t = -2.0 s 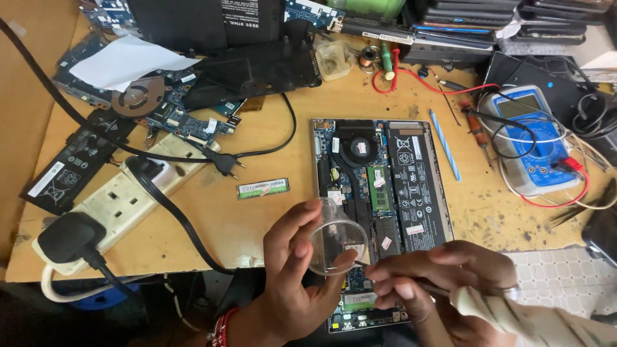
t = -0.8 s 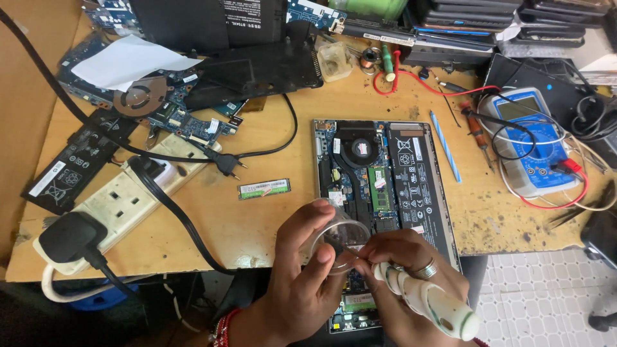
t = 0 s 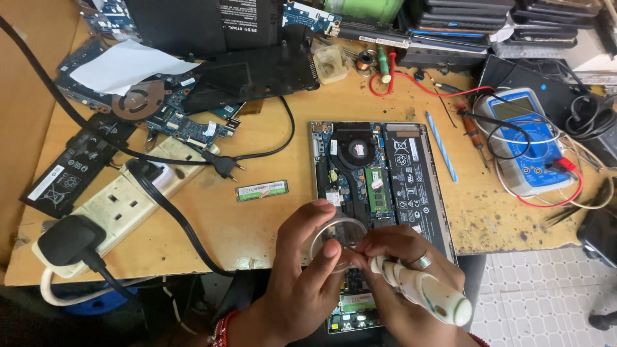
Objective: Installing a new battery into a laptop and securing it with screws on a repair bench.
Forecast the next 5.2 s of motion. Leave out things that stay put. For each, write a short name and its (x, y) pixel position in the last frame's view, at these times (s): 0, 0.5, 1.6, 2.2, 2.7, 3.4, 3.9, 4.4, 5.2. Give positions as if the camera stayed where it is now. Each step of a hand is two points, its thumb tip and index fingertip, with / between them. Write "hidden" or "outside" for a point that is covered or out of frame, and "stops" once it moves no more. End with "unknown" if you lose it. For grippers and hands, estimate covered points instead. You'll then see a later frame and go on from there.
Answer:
clear plastic screw cup: (338, 241) (311, 225) (299, 206) stops
white-handled screwdriver: (405, 280) (470, 283) (496, 304) (500, 300) (541, 224) (450, 90) (449, 79) (451, 72) (464, 77)
left hand: (344, 247)/(334, 245) (329, 230)/(303, 194) (356, 248)/(350, 241) (367, 256)/(365, 250) (370, 282)/(361, 240) (363, 272)/(367, 262) (362, 272)/(367, 265) stops
right hand: (352, 258)/(369, 253) (408, 259)/(435, 260) (429, 282)/(456, 279) (433, 286)/(469, 275) (472, 210)/outside (424, 104)/(487, 52) (418, 95)/(474, 40) (414, 77)/(455, 36) (429, 75)/(449, 67)

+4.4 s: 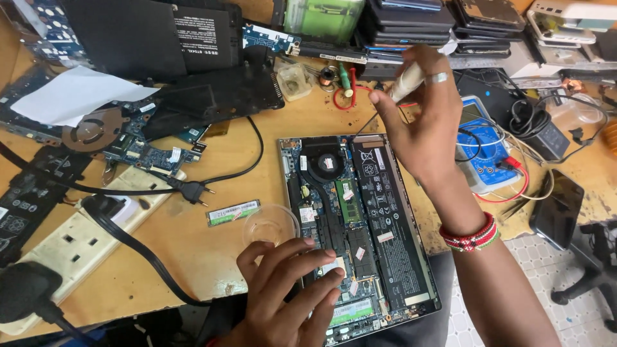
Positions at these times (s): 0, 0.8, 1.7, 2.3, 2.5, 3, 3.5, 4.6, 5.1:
clear plastic screw cup: (270, 227) (270, 227) (277, 228) (294, 242) (299, 247) (300, 251) (301, 249) (311, 251) (308, 255)
white-handled screwdriver: (402, 88) (415, 91) (399, 92) (469, 137) (473, 224) (405, 261) (376, 265) (410, 275) (356, 264)
left hand: (339, 285)/(342, 279) (340, 285)/(344, 280) (308, 242)/(261, 195) (308, 243)/(253, 223) (311, 248)/(259, 233) (313, 253)/(264, 235) (313, 251)/(263, 231) (321, 255)/(280, 229) (325, 263)/(284, 234)
right hand: (370, 93)/(402, 56) (384, 90)/(401, 83) (365, 121)/(365, 120) (385, 152)/(419, 137) (394, 238)/(437, 200) (352, 276)/(387, 241) (343, 274)/(350, 249) (374, 277)/(385, 253) (336, 272)/(341, 246)

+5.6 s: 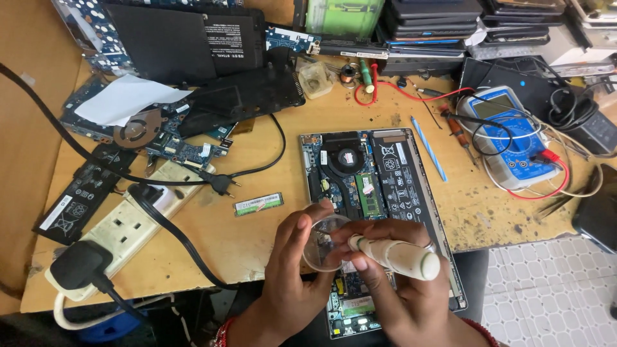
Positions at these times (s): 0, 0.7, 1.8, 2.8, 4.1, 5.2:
clear plastic screw cup: (327, 241) (304, 222) (293, 216) stops
white-handled screwdriver: (381, 251) (454, 271) (476, 284) (477, 303) (544, 340) (527, 329)
left hand: (338, 248)/(304, 220) (318, 232)/(281, 192) (354, 244)/(348, 241) (354, 246)/(352, 243) (390, 324)/(397, 320) (394, 318)/(395, 316)
right hand: (361, 260)/(365, 238) (426, 275)/(451, 255) (465, 295)/(472, 273) (461, 308)/(476, 290) (510, 340)/outside (453, 308)/(459, 306)

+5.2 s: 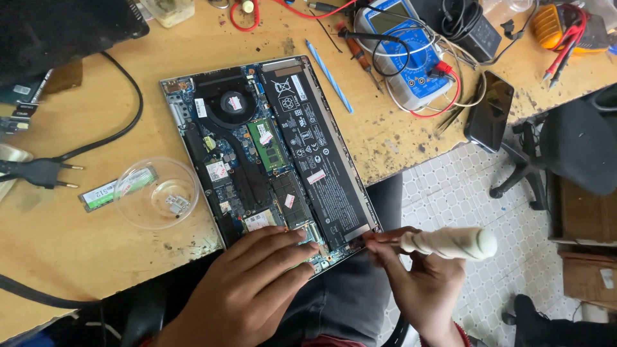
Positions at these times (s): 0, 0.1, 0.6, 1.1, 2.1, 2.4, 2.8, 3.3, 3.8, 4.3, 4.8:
white-handled screwdriver: (434, 243) (433, 244) (445, 250) (453, 243) (442, 286) (439, 289) (439, 287) (439, 272) (381, 140) (352, 136) (345, 109)
left hand: (309, 277)/(311, 272) (307, 273)/(310, 270) (298, 263)/(303, 259) (308, 268)/(308, 257) (305, 287)/(303, 280) (302, 287)/(302, 282) (304, 289)/(301, 284) (294, 298)/(305, 256) (294, 310)/(284, 294) (263, 297)/(258, 293) (224, 296)/(243, 287)
right hand: (371, 242)/(376, 238) (366, 242)/(380, 240) (364, 244)/(376, 241) (370, 241)/(384, 237) (359, 288)/(357, 285) (358, 287)/(353, 285) (359, 288)/(357, 286) (357, 274)/(358, 266) (321, 158)/(318, 156) (302, 157)/(296, 157) (291, 153)/(297, 144)

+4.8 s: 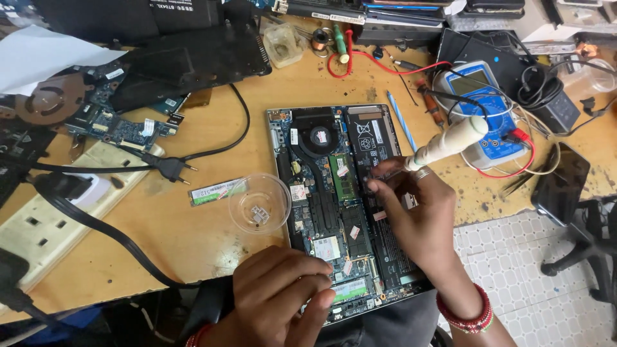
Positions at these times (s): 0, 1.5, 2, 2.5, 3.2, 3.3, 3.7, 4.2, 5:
clear plastic screw cup: (259, 204) (272, 199) (316, 231) (317, 235) (365, 163) (383, 102) (383, 40) stops
white-handled screwdriver: (432, 151) hidden hidden hidden (431, 239) (450, 150) (397, 52) (390, 54) (425, 116)
left hand: (328, 289)/(329, 290) (315, 217)/(237, 166) (332, 227)/(274, 218) (343, 247)/(283, 208) (360, 265)/(278, 226) (352, 255)/(279, 205) (326, 236)/(290, 182) (328, 232)/(304, 181) (323, 219)/(312, 182)

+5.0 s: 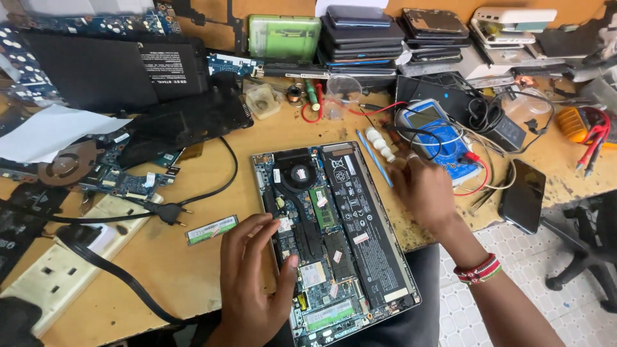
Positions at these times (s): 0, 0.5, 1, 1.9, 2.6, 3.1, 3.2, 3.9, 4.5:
white-handled screwdriver: (386, 152) (383, 151) (383, 151) (375, 143) (409, 244) outside outside outside outside
left hand: (292, 255)/(281, 223) (303, 252)/(304, 237) (292, 254)/(308, 269) (304, 265)/(311, 248) (325, 288)/(320, 288) (291, 267)/(299, 258) (293, 267)/(300, 258) (313, 328)/(333, 333) (314, 346)/(324, 343)
right hand: (393, 168)/(411, 179) (409, 180)/(413, 169) (411, 250)/(411, 246) (381, 149)/(394, 151) (422, 245)/(492, 213) (373, 346)/(398, 325) (369, 344)/(395, 324) outside/(371, 340) outside

